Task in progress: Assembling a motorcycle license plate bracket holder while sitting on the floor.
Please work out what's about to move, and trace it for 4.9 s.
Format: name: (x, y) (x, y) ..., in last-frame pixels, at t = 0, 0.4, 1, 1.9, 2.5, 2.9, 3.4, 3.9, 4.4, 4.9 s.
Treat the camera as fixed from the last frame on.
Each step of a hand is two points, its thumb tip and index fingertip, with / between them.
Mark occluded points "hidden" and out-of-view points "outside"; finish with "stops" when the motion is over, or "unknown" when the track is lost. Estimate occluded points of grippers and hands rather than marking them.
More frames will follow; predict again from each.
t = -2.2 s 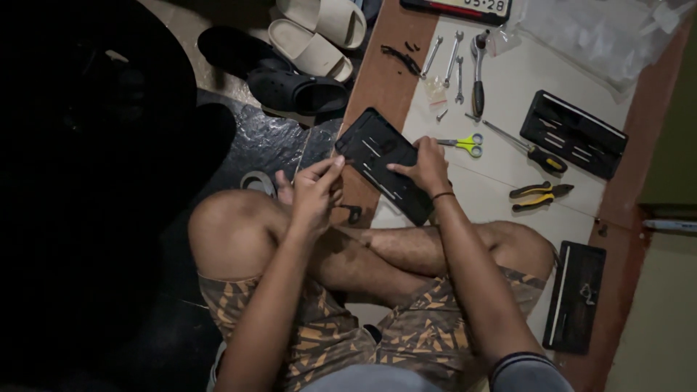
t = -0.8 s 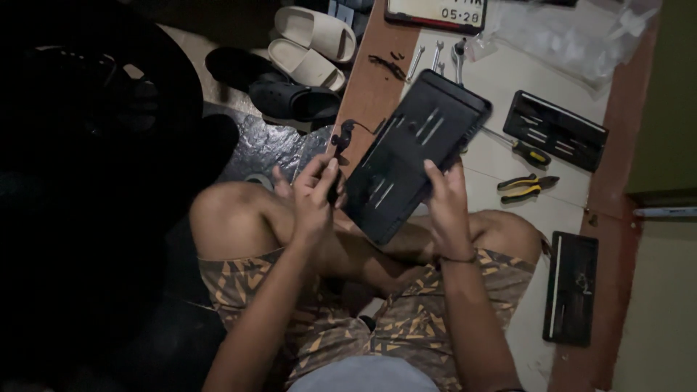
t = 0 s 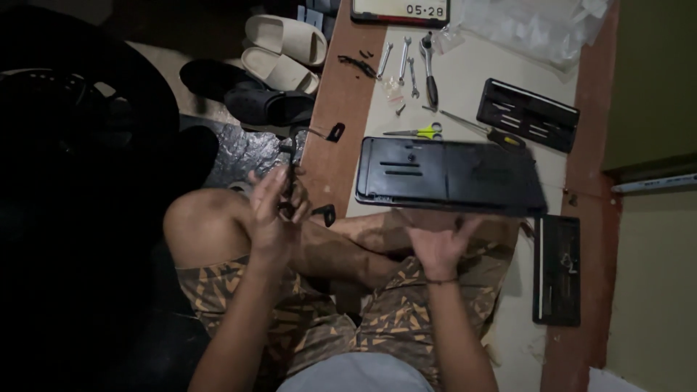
black plastic license plate holder: (449, 176) (400, 128) (436, 150) (403, 200) (396, 195) (398, 192) (405, 192) (408, 188) stops
black metal mounting bracket: (290, 174) (282, 176) (287, 170) (315, 179) (349, 192) (356, 192) (355, 190) (357, 185) stops
left hand: (278, 171)/(300, 172) (259, 178)/(277, 178) (268, 174)/(286, 172) (308, 174)/(316, 179) (346, 196)/(358, 198) (352, 199)/(362, 199) (351, 198)/(363, 199) (354, 193)/(366, 196) (358, 189)/(367, 191) (356, 190)/(366, 187)
right hand: (479, 236)/(440, 183) (417, 140)/(414, 128) (441, 192)/(414, 151) (416, 174)/(366, 164) (390, 176)/(375, 162) (398, 179)/(381, 164) (399, 185)/(379, 184) (402, 178)/(383, 171) (403, 174)/(383, 171) (405, 176)/(388, 157)

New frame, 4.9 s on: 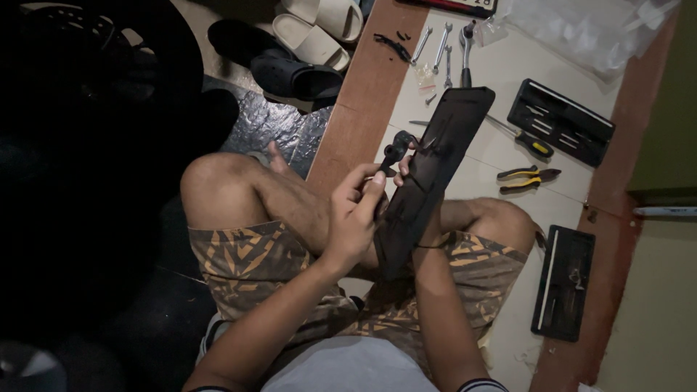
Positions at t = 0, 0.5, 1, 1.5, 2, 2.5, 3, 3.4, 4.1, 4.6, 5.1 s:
black plastic license plate holder: (433, 181) (430, 182) (432, 182) (430, 182) (427, 181) (428, 181) (429, 182) (428, 183) (428, 186) (426, 184) (427, 247)
black metal mounting bracket: (387, 168) (388, 165) (387, 167) (384, 165) (382, 165) (385, 168) (386, 168) (388, 165) (390, 170) (381, 163) (377, 139)
left hand: (381, 177)/(391, 175) (383, 175)/(394, 176) (383, 177)/(394, 178) (379, 176)/(391, 179) (378, 176)/(387, 176) (382, 179)/(392, 180) (383, 179)/(394, 178) (384, 176)/(393, 172) (385, 180)/(397, 181) (377, 175)/(390, 163) (369, 140)/(388, 133)
right hand: (429, 169)/(414, 147) (424, 169)/(412, 150) (425, 168)/(410, 150) (426, 167)/(410, 150) (424, 167)/(409, 151) (424, 164)/(408, 148) (425, 168)/(409, 148) (424, 171)/(408, 155) (428, 169)/(412, 151) (428, 166)/(414, 153) (448, 216)/(434, 196)

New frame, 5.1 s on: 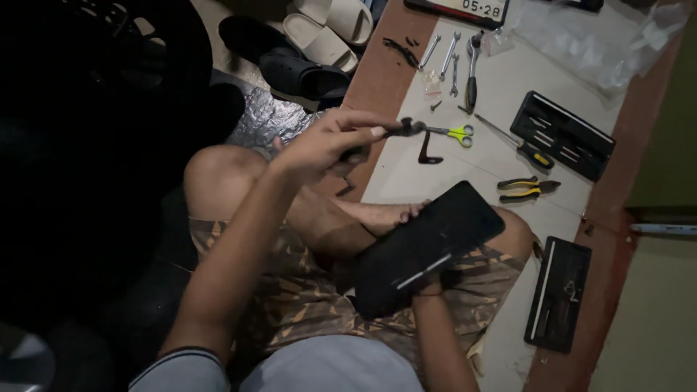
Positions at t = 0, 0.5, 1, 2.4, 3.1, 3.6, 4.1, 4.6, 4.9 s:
black metal mounting bracket: (387, 135) (393, 177) (401, 183) (382, 172) (373, 166) stops
left hand: (379, 135)/(397, 130) (398, 170)/(402, 178) (400, 167)/(410, 178) (346, 160)/(350, 182) (316, 147)/(332, 178) (318, 146)/(334, 178) (319, 147)/(334, 177) (332, 150)/(336, 176) (342, 158)/(337, 179)
right hand: (450, 219)/(437, 198) (491, 222)/(484, 216) (424, 204)/(418, 192) (399, 194)/(405, 184) outside/(476, 390) (442, 268)/(436, 251) outside/(550, 325) (388, 189)/(395, 180) (391, 182)/(392, 176)

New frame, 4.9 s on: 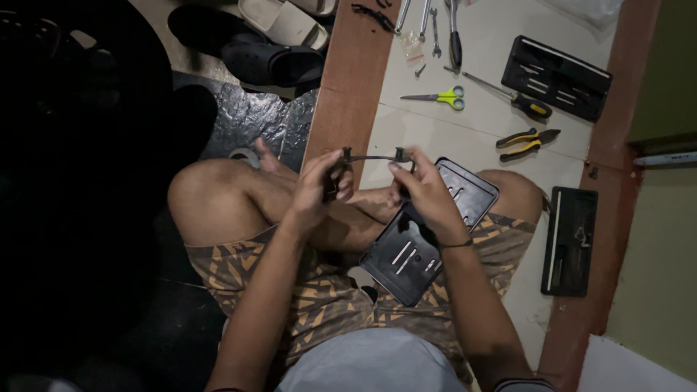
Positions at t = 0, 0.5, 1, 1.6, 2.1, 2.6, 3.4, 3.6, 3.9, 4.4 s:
black metal mounting bracket: (372, 158) (373, 168) (370, 180) (370, 198) (380, 208) (385, 214) stops
left hand: (334, 151)/(332, 174) (338, 158)/(362, 168) (339, 154)/(357, 177) (325, 152)/(361, 196) (316, 167)/(367, 212) (327, 173)/(370, 217) (344, 173)/(373, 209) (345, 169)/(372, 206) (347, 166)/(376, 211) (318, 173)/(367, 209)
right hand: (391, 168)/(390, 160) (406, 147)/(376, 170) (393, 157)/(373, 175) (457, 163)/(403, 206) (482, 173)/(423, 220) (467, 188)/(431, 232) (453, 199)/(429, 230) (450, 200)/(428, 230) (456, 208)/(426, 233) (455, 196)/(429, 235)

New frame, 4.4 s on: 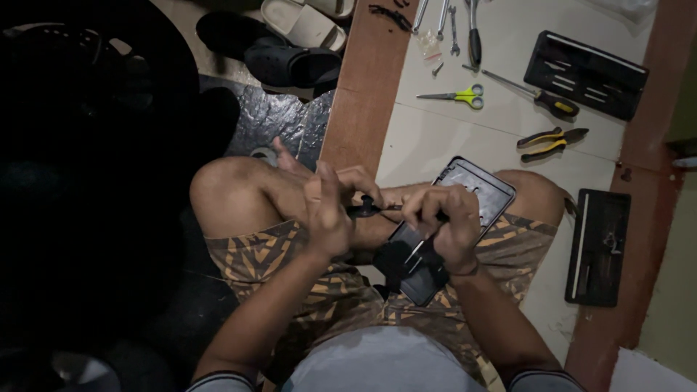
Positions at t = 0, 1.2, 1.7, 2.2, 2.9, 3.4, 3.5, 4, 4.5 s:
black metal mounting bracket: (390, 208) (375, 214) (382, 223) (389, 220) (389, 221) (394, 193) (393, 193) (395, 191) (411, 171)
left hand: (322, 166)/(372, 204) (361, 184)/(382, 209) (383, 174)/(370, 211) (404, 193)/(397, 196) (394, 189)/(387, 192) (307, 160)/(355, 155) (321, 164)/(360, 164) (321, 151)/(345, 177) (348, 166)/(359, 163)
right hand: (459, 191)/(435, 231) (396, 209)/(384, 221) (376, 203)/(381, 217) (387, 199)/(382, 211) (386, 193)/(379, 196) (455, 134)/(436, 176) (459, 134)/(434, 169) (406, 161)/(396, 197) (413, 146)/(409, 178)

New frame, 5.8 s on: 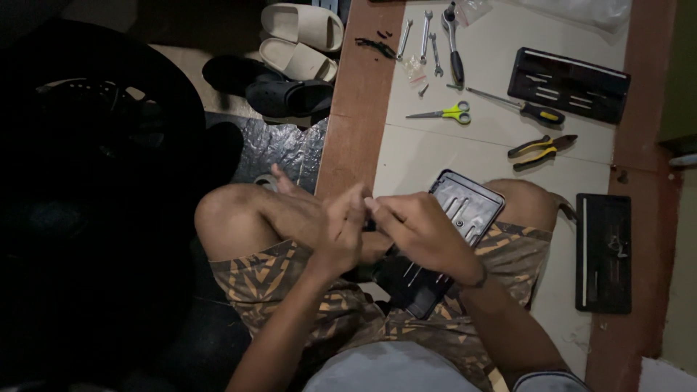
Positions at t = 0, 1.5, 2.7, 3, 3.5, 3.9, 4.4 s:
black plastic license plate holder: (441, 244) (441, 244) (427, 242) (415, 249) (391, 251) (385, 242) (392, 243)
black metal mounting bracket: (370, 218) (360, 211) (351, 187) (349, 188) (340, 190) (359, 207) (367, 213)
left hand: (360, 191)/(364, 209) (360, 176)/(368, 201) (354, 179)/(367, 180) (352, 182)/(363, 180) (347, 192)/(350, 187) (363, 209)/(367, 199) (370, 216)/(375, 204)
right hand: (371, 205)/(383, 220) (365, 196)/(374, 212) (489, 219)/(461, 194) (453, 231)/(445, 204) (417, 218)/(431, 201) (449, 201)/(444, 188) (453, 205)/(460, 190)

